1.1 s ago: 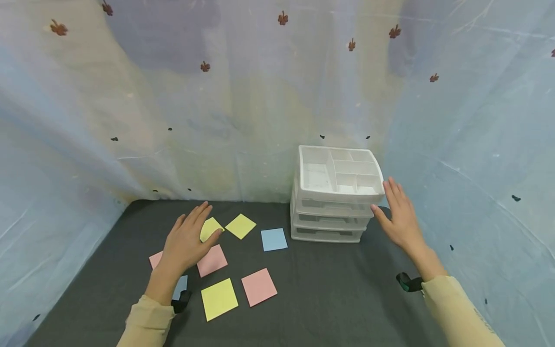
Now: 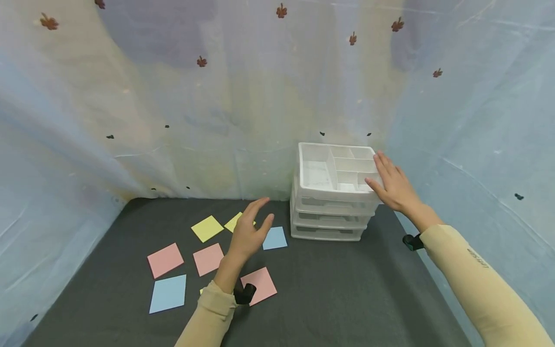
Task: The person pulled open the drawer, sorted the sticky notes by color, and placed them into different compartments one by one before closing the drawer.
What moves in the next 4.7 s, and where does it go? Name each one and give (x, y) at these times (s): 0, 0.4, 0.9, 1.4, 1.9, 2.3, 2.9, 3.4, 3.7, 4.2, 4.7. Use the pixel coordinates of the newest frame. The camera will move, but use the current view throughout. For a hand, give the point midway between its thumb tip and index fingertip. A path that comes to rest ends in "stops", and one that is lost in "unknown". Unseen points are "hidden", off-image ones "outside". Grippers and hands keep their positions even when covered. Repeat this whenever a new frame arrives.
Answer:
clear plastic drawer: (333, 204) (333, 204) (333, 204) (333, 204) (334, 203) (334, 204) (336, 206) (340, 211) (342, 216) (344, 223) (347, 229)
left hand: (268, 207) (293, 211) (319, 214) (331, 213) (334, 207) (333, 206) (335, 209) (336, 216) (338, 222) (338, 232) (342, 244)

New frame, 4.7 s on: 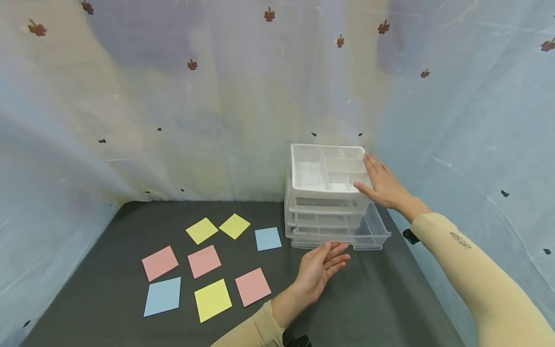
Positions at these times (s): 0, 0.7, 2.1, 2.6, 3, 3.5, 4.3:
left hand: (334, 243) (334, 246) (299, 253) (267, 249) (250, 255) (244, 272) (250, 287)

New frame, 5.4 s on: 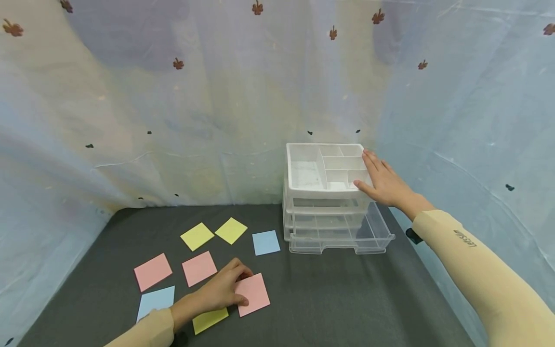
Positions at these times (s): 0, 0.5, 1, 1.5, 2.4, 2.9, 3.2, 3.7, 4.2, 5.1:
pink sticky note pad: (252, 294) (252, 293) (249, 279) (255, 261) (273, 231) (296, 219) (313, 213) (342, 214) (351, 215) (364, 229)
left hand: (248, 292) (246, 285) (245, 273) (247, 254) (261, 223) (282, 210) (301, 205) (335, 205) (346, 204) (362, 216)

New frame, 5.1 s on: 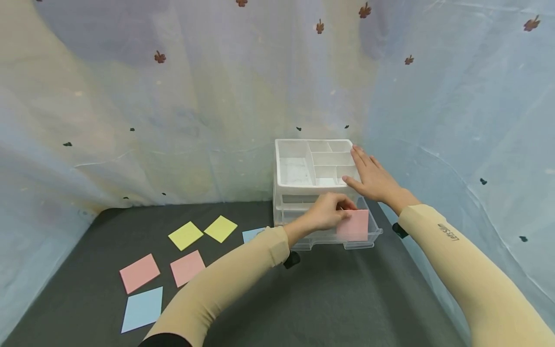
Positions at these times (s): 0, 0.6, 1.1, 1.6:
left hand: (350, 213) (348, 217) (345, 222) (344, 224)

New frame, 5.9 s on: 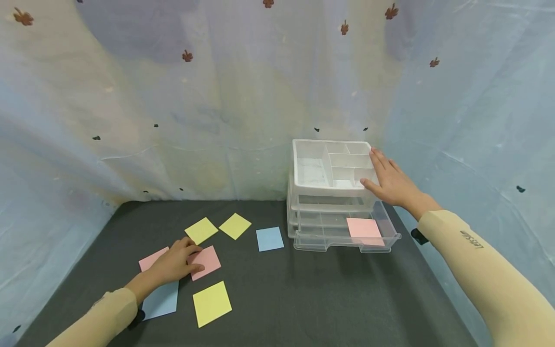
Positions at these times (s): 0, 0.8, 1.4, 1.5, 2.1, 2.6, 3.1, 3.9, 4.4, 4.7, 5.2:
pink sticky note pad: (205, 262) (206, 262) (208, 257) (210, 256) (220, 249) (235, 232) (254, 217) (282, 202) (300, 197) (316, 198) (339, 209)
left hand: (199, 261) (199, 258) (198, 247) (200, 246) (208, 238) (222, 223) (240, 208) (268, 193) (288, 187) (305, 187) (332, 197)

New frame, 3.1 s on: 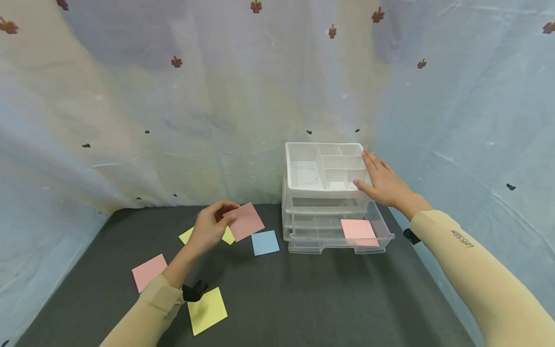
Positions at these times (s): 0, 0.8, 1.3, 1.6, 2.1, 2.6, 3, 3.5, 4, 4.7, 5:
pink sticky note pad: (245, 222) (272, 206) (290, 201) (306, 201) (330, 212) (338, 223) (337, 226) (336, 228) stops
left hand: (233, 212) (260, 196) (280, 191) (297, 190) (325, 200) (335, 212) (335, 216) (333, 218) (329, 221) (327, 226) (328, 226)

